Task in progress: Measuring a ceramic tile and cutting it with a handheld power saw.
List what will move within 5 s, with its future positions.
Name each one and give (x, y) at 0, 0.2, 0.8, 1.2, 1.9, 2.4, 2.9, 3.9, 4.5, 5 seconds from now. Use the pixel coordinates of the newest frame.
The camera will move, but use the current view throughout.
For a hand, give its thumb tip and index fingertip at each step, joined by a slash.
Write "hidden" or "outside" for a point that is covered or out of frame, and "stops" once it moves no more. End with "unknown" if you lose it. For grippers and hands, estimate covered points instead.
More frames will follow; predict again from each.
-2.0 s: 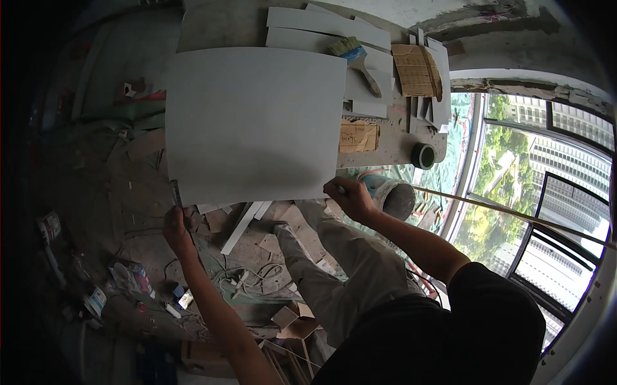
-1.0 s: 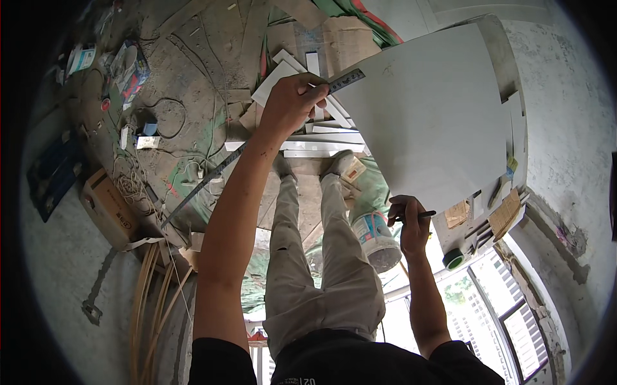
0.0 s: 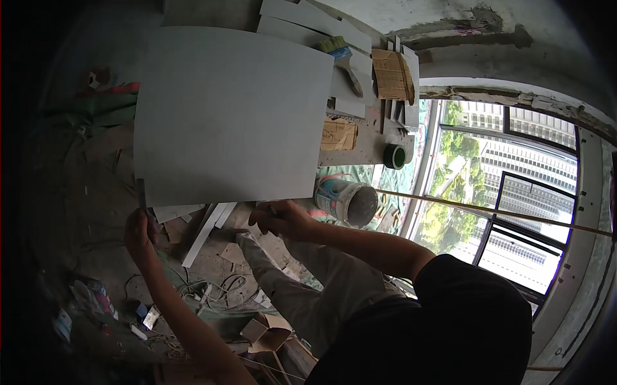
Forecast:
long steel ruler: (144, 204) (141, 205) (164, 294) (162, 294) (162, 294) (163, 293) (163, 291) (163, 278) stops
black marker pen: (273, 211) (275, 207) (285, 196) (278, 204) (273, 207) (263, 209) (160, 161) (148, 156) stops
left hand: (141, 212)/(149, 219) (138, 217)/(146, 221) (144, 210)/(150, 208) (144, 209)/(149, 206) stops
right hand: (256, 217)/(256, 224) (258, 213)/(255, 221) (267, 194)/(264, 208) (260, 202)/(258, 216) (255, 202)/(254, 217) (246, 197)/(243, 214) (151, 175)/(147, 166) (137, 173)/(137, 166) stops

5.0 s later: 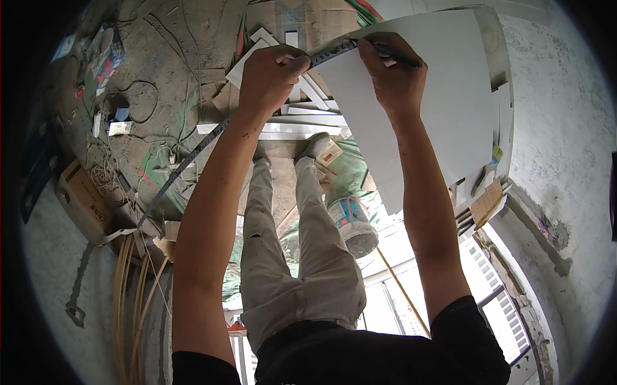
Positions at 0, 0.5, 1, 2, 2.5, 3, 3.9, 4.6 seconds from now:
long steel ruler: (225, 124) (247, 136) (269, 160) (294, 189) (295, 204) (308, 305) (486, 205) (512, 238)
black marker pen: (389, 53) (399, 78) (407, 107) (412, 142) (426, 178) (366, 196) hidden (382, 210)
left hand: (307, 59)/(308, 62) (322, 85)/(320, 88) (337, 113)/(336, 115) (357, 153)/(354, 154) (354, 172)/(352, 170) (373, 246)/(372, 239) (195, 222)/(191, 219) (451, 340)/(442, 326)
right hand: (363, 44)/(368, 43) (377, 72)/(381, 71) (390, 106)/(393, 103) (403, 147)/(406, 143) (424, 173)/(425, 171) (391, 238)/(384, 245) (429, 253)/(420, 254) (435, 339)/(423, 329)

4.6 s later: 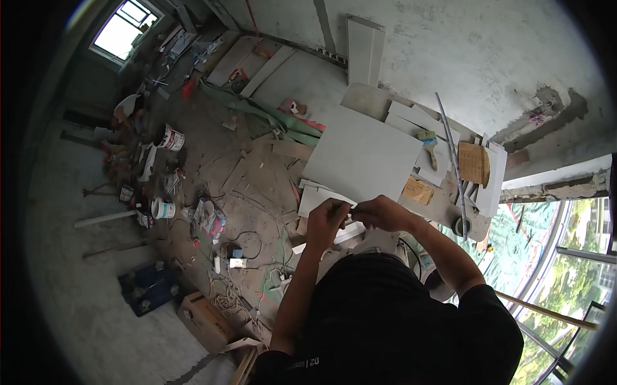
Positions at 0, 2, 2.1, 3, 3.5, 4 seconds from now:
large square light gray ceramic tile: (364, 157) (364, 157) (364, 157) (367, 158) (366, 157) (347, 152)
black marker pen: (355, 207) (459, 194) (459, 194) hidden hidden hidden
left hand: (347, 204)/(349, 206) (286, 266)/(288, 267) (282, 285)/(285, 286) (333, 313)/(336, 312) (325, 303)/(327, 301) (315, 293)/(317, 292)
right hand: (358, 216)/(357, 220) (442, 203)/(435, 209) (426, 201)/(421, 207) (404, 167)/(401, 171) (398, 167)/(395, 167) (373, 155)/(373, 156)

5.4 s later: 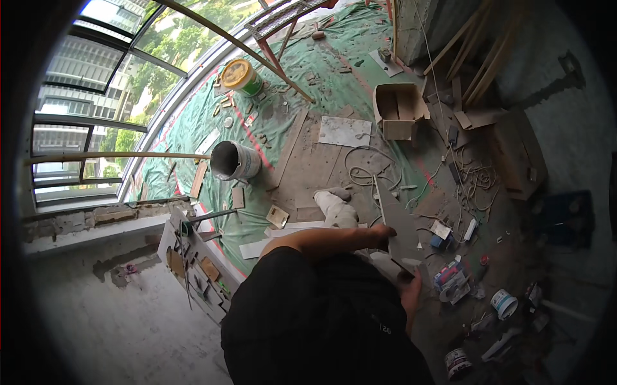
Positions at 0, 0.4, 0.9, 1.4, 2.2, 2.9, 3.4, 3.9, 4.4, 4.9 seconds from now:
large square light gray ceramic tile: (397, 226) (380, 238) (287, 203) (285, 227) (281, 205) (348, 213) (412, 222) (465, 234) (485, 204) (489, 203)
cement-stained white and blue bucket: (234, 161) (234, 161) (234, 161) (222, 167) (274, 146) (448, 187) (474, 201) (490, 208) stops
left hand: (396, 234)/(395, 236) (372, 240)/(373, 241) (302, 226)/(306, 231) (287, 227)/(293, 234) (279, 232)/(282, 236) (305, 237)/(303, 239) (354, 238)/(351, 238) (402, 250)/(399, 248) (431, 221)/(427, 222) (425, 195)/(419, 197)
right hand: (411, 272)/(412, 265) (424, 256)/(413, 261) (405, 206)/(405, 215) (235, 160)/(247, 157) (292, 170)/(301, 171) (432, 212)/(432, 213) (450, 216)/(450, 216) (434, 239)/(426, 244) (474, 233)/(467, 241) (469, 227)/(464, 231)

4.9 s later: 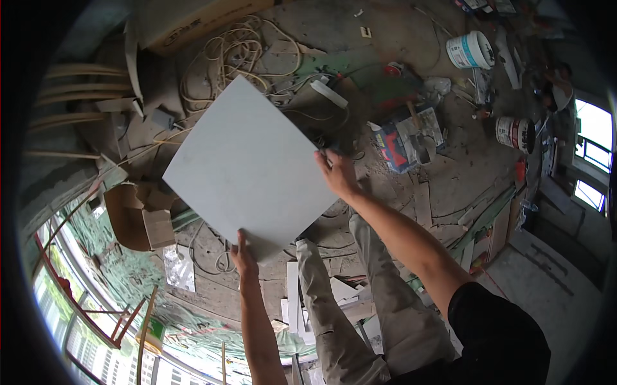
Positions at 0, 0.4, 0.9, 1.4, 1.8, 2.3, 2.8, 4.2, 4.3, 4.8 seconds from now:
large square light gray ceramic tile: (251, 168) (256, 175) (234, 189) (257, 168) (272, 163) (279, 160) (276, 161) (269, 167) stops
blue and silver handheld power saw: (334, 159) (334, 159) (333, 167) (431, 195) (393, 163) (328, 117) (233, 174) (177, 201) stops
left hand: (250, 231)/(256, 229) (249, 244)/(247, 245) (251, 250)/(247, 246) (262, 243)/(263, 243) (286, 237)/(289, 239) (302, 230)/(307, 233) (307, 222)/(314, 216) (291, 217)/(305, 220) stops
right hand: (323, 155)/(331, 161) (364, 145)/(365, 151) (351, 163)/(351, 161) (467, 187)/(452, 200) (450, 145)/(420, 168) (369, 67)/(354, 104) (235, 132)/(248, 157) (166, 183)/(188, 183) stops

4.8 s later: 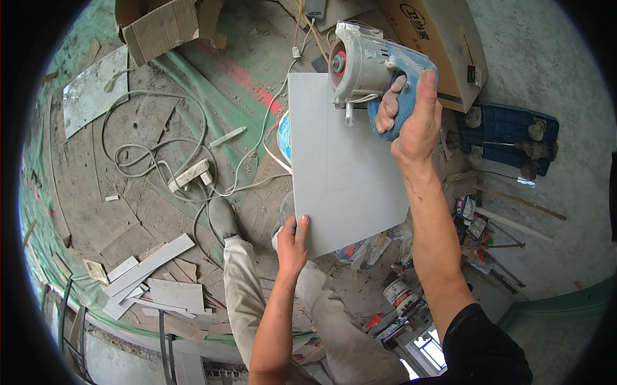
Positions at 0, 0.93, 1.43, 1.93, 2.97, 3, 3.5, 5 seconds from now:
blue and silver handheld power saw: (379, 73) (375, 76) (374, 77) (370, 82) (371, 100) (370, 100) (370, 111) (370, 134)
right hand: (436, 75)/(396, 91) (431, 78)/(393, 94) (429, 75)/(392, 93) (426, 82)/(390, 99) (428, 104)/(391, 115) (428, 105)/(391, 116) (427, 118)/(390, 127) (419, 148)/(384, 153)

